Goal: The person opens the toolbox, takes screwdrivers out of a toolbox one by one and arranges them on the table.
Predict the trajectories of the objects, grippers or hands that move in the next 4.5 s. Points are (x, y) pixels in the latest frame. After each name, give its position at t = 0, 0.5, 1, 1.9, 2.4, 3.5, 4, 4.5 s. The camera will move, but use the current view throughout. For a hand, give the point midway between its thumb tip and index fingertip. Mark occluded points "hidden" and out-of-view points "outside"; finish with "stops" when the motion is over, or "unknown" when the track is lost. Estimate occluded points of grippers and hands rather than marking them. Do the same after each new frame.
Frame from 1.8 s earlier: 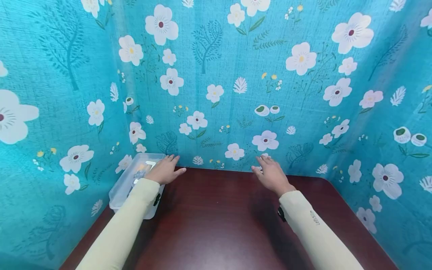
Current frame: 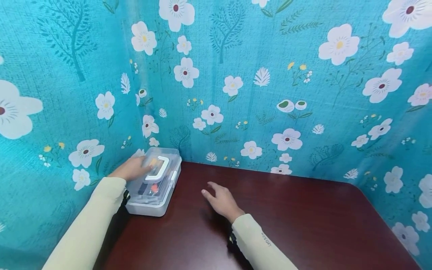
white plastic toolbox with clear lid: (155, 183) (155, 183) (155, 183) (156, 183) (159, 185) (172, 193) (177, 195) (181, 197)
left hand: (152, 162) (147, 163) (148, 165) (148, 165) (153, 169) (167, 178) (172, 180) (176, 181)
right hand: (208, 187) (182, 192) (172, 192) (171, 191) (173, 192) (190, 198) (196, 201) (200, 204)

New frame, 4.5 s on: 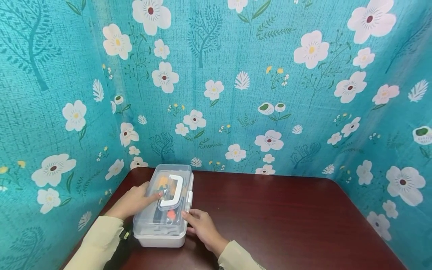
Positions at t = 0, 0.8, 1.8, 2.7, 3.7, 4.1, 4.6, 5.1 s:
white plastic toolbox with clear lid: (165, 207) (173, 210) (184, 216) (188, 216) (188, 216) (192, 216) (195, 218) (197, 220)
left hand: (160, 190) (169, 193) (179, 198) (184, 199) (184, 199) (187, 199) (191, 200) (192, 203)
right hand: (186, 213) (196, 217) (209, 224) (214, 225) (215, 226) (218, 227) (224, 228) (229, 226)

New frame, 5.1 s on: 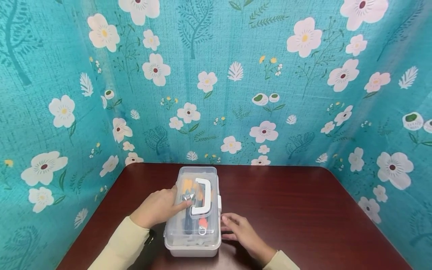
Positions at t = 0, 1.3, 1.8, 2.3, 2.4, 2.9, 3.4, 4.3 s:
left hand: (188, 197) (228, 229) (226, 237) (222, 240) stops
right hand: (225, 217) (223, 200) (223, 200) (222, 201) (221, 202) (222, 202) (222, 199) (229, 199)

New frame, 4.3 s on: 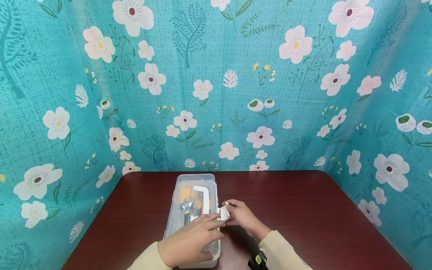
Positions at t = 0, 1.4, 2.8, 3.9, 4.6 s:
left hand: (222, 249) (223, 251) (209, 238) (195, 231) (175, 226)
right hand: (227, 206) (229, 216) stops

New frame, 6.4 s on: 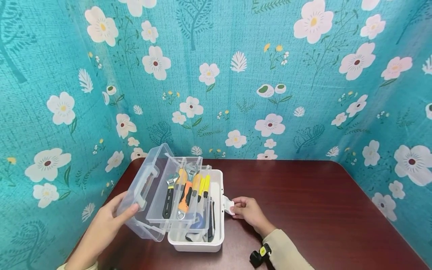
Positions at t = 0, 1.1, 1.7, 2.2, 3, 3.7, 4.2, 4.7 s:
left hand: (138, 198) (126, 202) (126, 198) (135, 208) (135, 213) unknown

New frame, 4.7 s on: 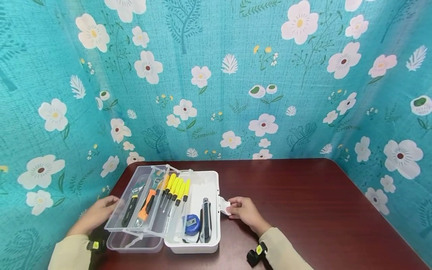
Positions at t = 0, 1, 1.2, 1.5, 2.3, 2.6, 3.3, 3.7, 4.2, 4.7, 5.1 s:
right hand: (230, 207) (230, 207) (230, 207) (230, 207) (230, 204) (232, 204) (227, 195) (217, 185) (205, 178) (194, 175) (185, 174)

